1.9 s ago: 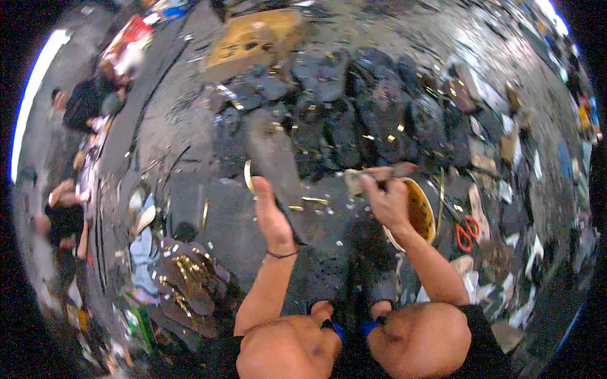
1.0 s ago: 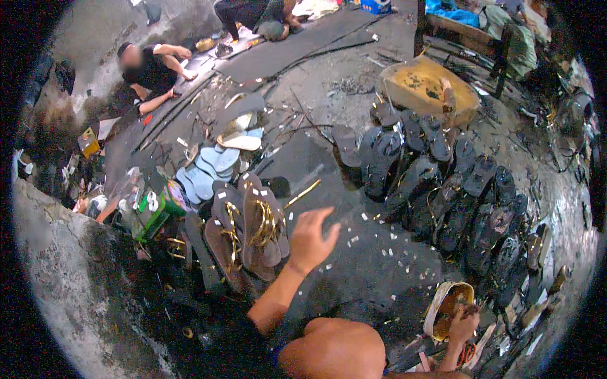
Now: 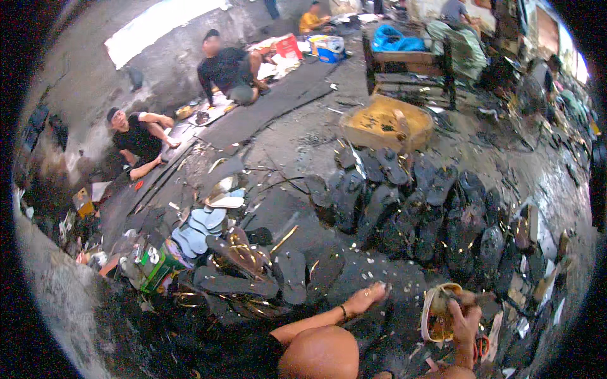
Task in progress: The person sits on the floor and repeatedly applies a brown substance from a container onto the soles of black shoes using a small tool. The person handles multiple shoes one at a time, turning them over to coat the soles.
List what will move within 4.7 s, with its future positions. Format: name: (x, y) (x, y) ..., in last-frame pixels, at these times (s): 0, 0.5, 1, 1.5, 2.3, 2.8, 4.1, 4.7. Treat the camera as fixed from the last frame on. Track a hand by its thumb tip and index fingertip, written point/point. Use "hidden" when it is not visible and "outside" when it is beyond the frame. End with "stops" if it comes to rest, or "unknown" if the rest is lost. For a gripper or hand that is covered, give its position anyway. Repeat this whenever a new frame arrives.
wooden-handled glue brush: (469, 299) (413, 272) (421, 281) (418, 278) (437, 269) (426, 279) (466, 330) (435, 267)
dark sandal with gold straps: (370, 282) (408, 277) (380, 295) (397, 243) (394, 239) (368, 236) (353, 201) (353, 201)
dark sandal with gold straps: hidden hidden hidden hidden hidden hidden (368, 314) (392, 291)
left hand: (380, 292)/(383, 285) (376, 256)/(397, 261) (369, 273)/(386, 283) (379, 237)/(397, 248) (369, 229)/(385, 234) (352, 232)/(368, 229) (380, 332)/(385, 312) (384, 262)/(400, 267)
right hand: (452, 302)/(454, 296) (402, 278)/(408, 271) (417, 282)/(413, 282) (404, 276)/(412, 271) (421, 269)/(426, 264) (411, 282)/(416, 278) (454, 336)/(459, 334) (422, 270)/(428, 264)

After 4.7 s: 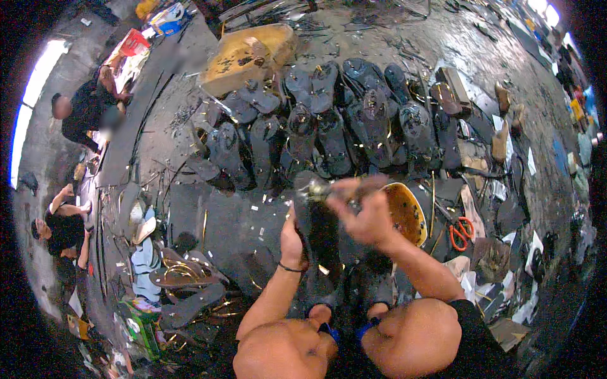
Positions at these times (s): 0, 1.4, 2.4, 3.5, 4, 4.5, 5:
wooden-handled glue brush: (347, 189) (302, 236) (382, 209) (437, 237) (359, 180) (346, 206) (379, 181)
dark sandal with gold straps: (319, 232) (289, 174) (206, 149) hidden hidden hidden hidden
dark sandal with gold straps: hidden hidden hidden (320, 256) (325, 222) (313, 218) (310, 260)
left hand: (291, 207)/(312, 202) (266, 191)/(305, 188) (210, 139)/(221, 133) (344, 270)/(342, 246) (296, 194)/(315, 190) (290, 200)/(310, 195) (277, 255)/(310, 251)
right hand: (332, 201)/(336, 190) (303, 225)/(303, 215) (374, 216)/(376, 210) (427, 245)/(436, 239) (346, 189)/(353, 173) (329, 202)/(332, 192) (367, 181)/(362, 176)

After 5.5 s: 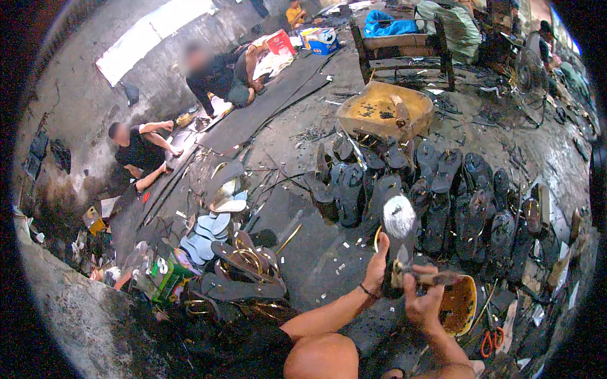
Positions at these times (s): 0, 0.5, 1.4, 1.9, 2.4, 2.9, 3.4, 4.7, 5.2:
wooden-handled glue brush: (425, 278) (439, 256) (449, 257) (402, 287) (474, 302) (477, 316) (473, 319) (475, 266) (451, 253)
dark sandal with gold straps: (397, 244) (398, 244) (377, 236) (386, 244) (354, 152) stops
dark sandal with gold straps: hidden hidden hidden hidden hidden (237, 256) (372, 290) (396, 286) (387, 282)
left hand: (378, 237)/(402, 244) (378, 240)/(406, 252) (367, 227)/(398, 239) (375, 234)/(393, 236) (358, 225)/(361, 226) (253, 256)/(231, 245) (371, 292)/(390, 271) (404, 262)/(414, 265) (384, 255)/(404, 259)
right hand: (410, 276)/(419, 267) (422, 261)/(429, 255) (426, 261)/(430, 257) (391, 292)/(394, 284) (465, 302)/(472, 298) (469, 322)/(480, 323) (464, 329)/(476, 326) (449, 268)/(456, 259) (427, 261)/(434, 255)

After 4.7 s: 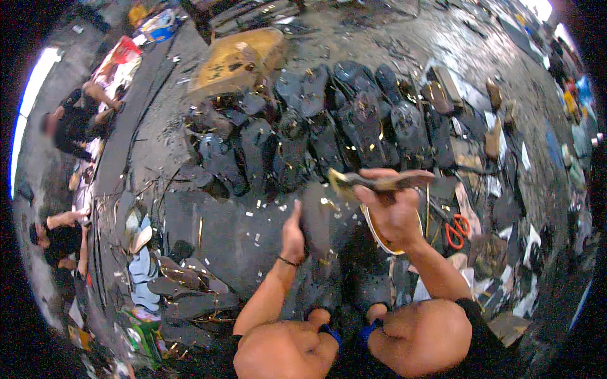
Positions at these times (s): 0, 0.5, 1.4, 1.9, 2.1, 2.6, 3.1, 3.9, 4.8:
wooden-handled glue brush: (381, 182) (342, 181) (363, 195) (330, 186) (339, 175) (336, 199) (365, 219) (415, 226) (359, 196)
dark sandal with gold straps: (320, 227) (307, 229) (313, 267) (272, 192) (285, 195) (285, 200) (281, 228) (220, 166) (220, 166)
dark sandal with gold straps: hidden hidden hidden hidden hidden hidden hidden (168, 288) (316, 235)
left hand: (304, 207)/(319, 203) (276, 213)/(302, 205) (278, 260)/(305, 260) (239, 199)/(274, 189) (251, 193)/(288, 188) (251, 200)/(285, 190) (265, 237)/(272, 231) (163, 266)/(161, 268) (296, 207)/(317, 203)
right hand: (349, 198)/(353, 184) (317, 203)/(321, 192) (348, 194)/(348, 186) (310, 205)/(313, 199) (300, 210)/(302, 199) (317, 209)/(321, 203) (353, 224)/(354, 219) (410, 237)/(418, 226) (339, 209)/(342, 201)

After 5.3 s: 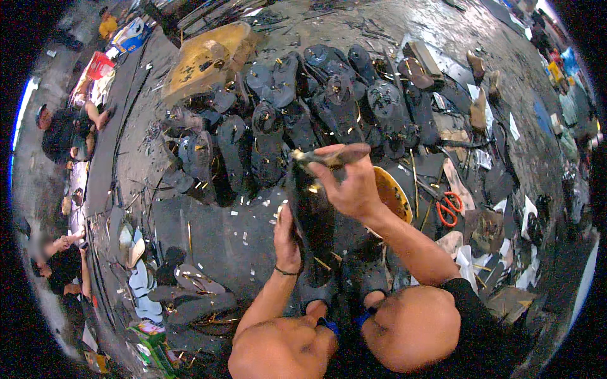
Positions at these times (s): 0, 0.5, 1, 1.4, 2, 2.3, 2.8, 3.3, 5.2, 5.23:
wooden-handled glue brush: (330, 156) (340, 163) (303, 201) (311, 196) (336, 165) (329, 178) (367, 149) (410, 185) (327, 173) (335, 167)
dark sandal with gold straps: (311, 223) (304, 264) (271, 194) (260, 186) (247, 185) (272, 188) (304, 183) (265, 83) stops
left hand: (276, 205)/(294, 197) (285, 236)/(312, 233) (243, 205)/(281, 190) (235, 192)/(285, 181) (225, 192)/(259, 182) (249, 190)/(290, 192) (283, 183)/(304, 178) (253, 173)/(260, 170) (280, 201)/(299, 192) (279, 202)/(299, 193)
right hand: (308, 187)/(312, 176) (330, 171)/(324, 170) (296, 203)/(299, 193) (284, 212)/(285, 198) (310, 185)/(313, 177) (299, 203)/(302, 192) (352, 151)/(355, 145) (397, 191)/(401, 184) (311, 191)/(313, 180) (315, 187)/(317, 176)

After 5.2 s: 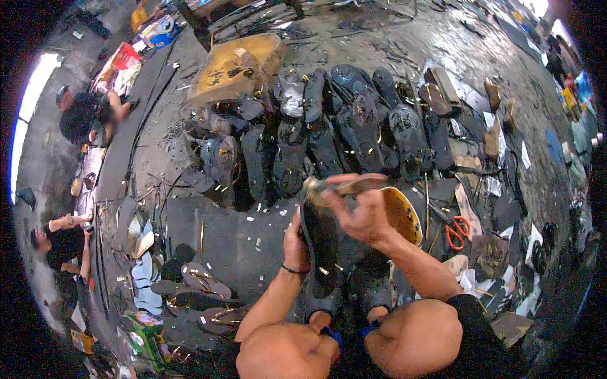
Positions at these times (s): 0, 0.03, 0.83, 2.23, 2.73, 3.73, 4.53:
wooden-handled glue brush: (345, 187) (354, 182) (349, 202) (353, 187) (322, 223) (422, 225) (369, 204)
dark sandal with gold straps: (321, 239) (321, 241) (306, 231) (286, 188) (313, 194) (263, 131) (263, 131)
dark sandal with gold straps: (206, 280) (206, 280) (206, 280) (206, 280) (206, 280) (190, 283) (300, 241)
left hand: (297, 209)/(315, 203) (296, 210)/(316, 203) (283, 211)/(298, 207) (255, 189)/(290, 179) (291, 199)/(326, 198) (209, 263)/(207, 267) (291, 214)/(307, 209)
right hand: (329, 201)/(332, 191) (333, 198)/(336, 188) (326, 203)/(329, 192) (337, 193)/(340, 188) (315, 233)/(315, 227) (416, 232)/(426, 226) (348, 216)/(352, 202)

